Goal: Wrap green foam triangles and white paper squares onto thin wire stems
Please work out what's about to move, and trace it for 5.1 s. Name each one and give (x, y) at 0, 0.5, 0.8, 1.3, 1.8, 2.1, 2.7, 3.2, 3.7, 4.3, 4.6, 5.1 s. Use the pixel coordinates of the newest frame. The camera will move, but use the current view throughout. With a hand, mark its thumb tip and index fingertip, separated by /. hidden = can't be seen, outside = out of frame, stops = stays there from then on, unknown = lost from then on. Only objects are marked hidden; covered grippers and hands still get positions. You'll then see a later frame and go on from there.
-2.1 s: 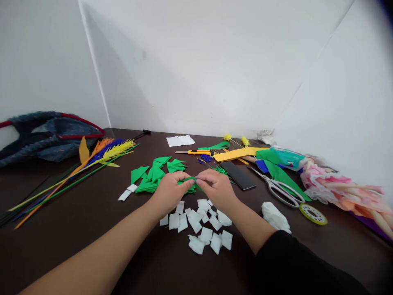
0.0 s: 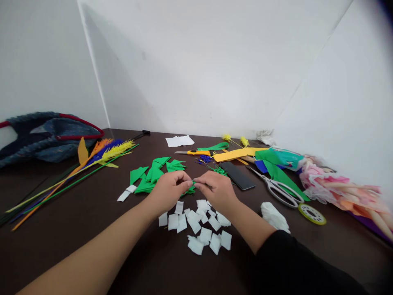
left hand: (192, 182)/(190, 188) (194, 190)/(198, 180) (192, 182)/(193, 185) (193, 183)/(194, 186) (193, 180)/(191, 182) (195, 182)/(191, 183) (194, 187)/(196, 182) (194, 187)/(190, 196) (194, 190)/(183, 200) (194, 185)/(196, 185) (193, 180)/(189, 191) (193, 181)/(190, 177)
right hand: (197, 184)/(193, 184) (198, 183)/(196, 185) (198, 181)/(195, 185) (198, 182)/(197, 182) (197, 185)/(193, 178) (195, 187)/(189, 182) (198, 183)/(196, 184) (193, 190)/(191, 192) (197, 195)/(190, 192) (195, 184)/(197, 187) stops

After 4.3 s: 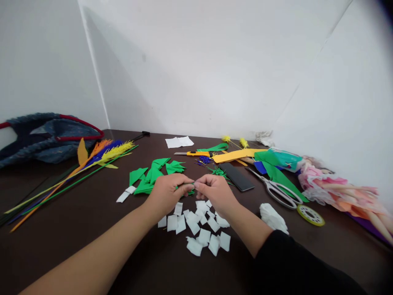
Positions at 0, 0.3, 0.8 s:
left hand: (193, 186)/(196, 186) (192, 181)/(188, 192) (192, 182)/(190, 178)

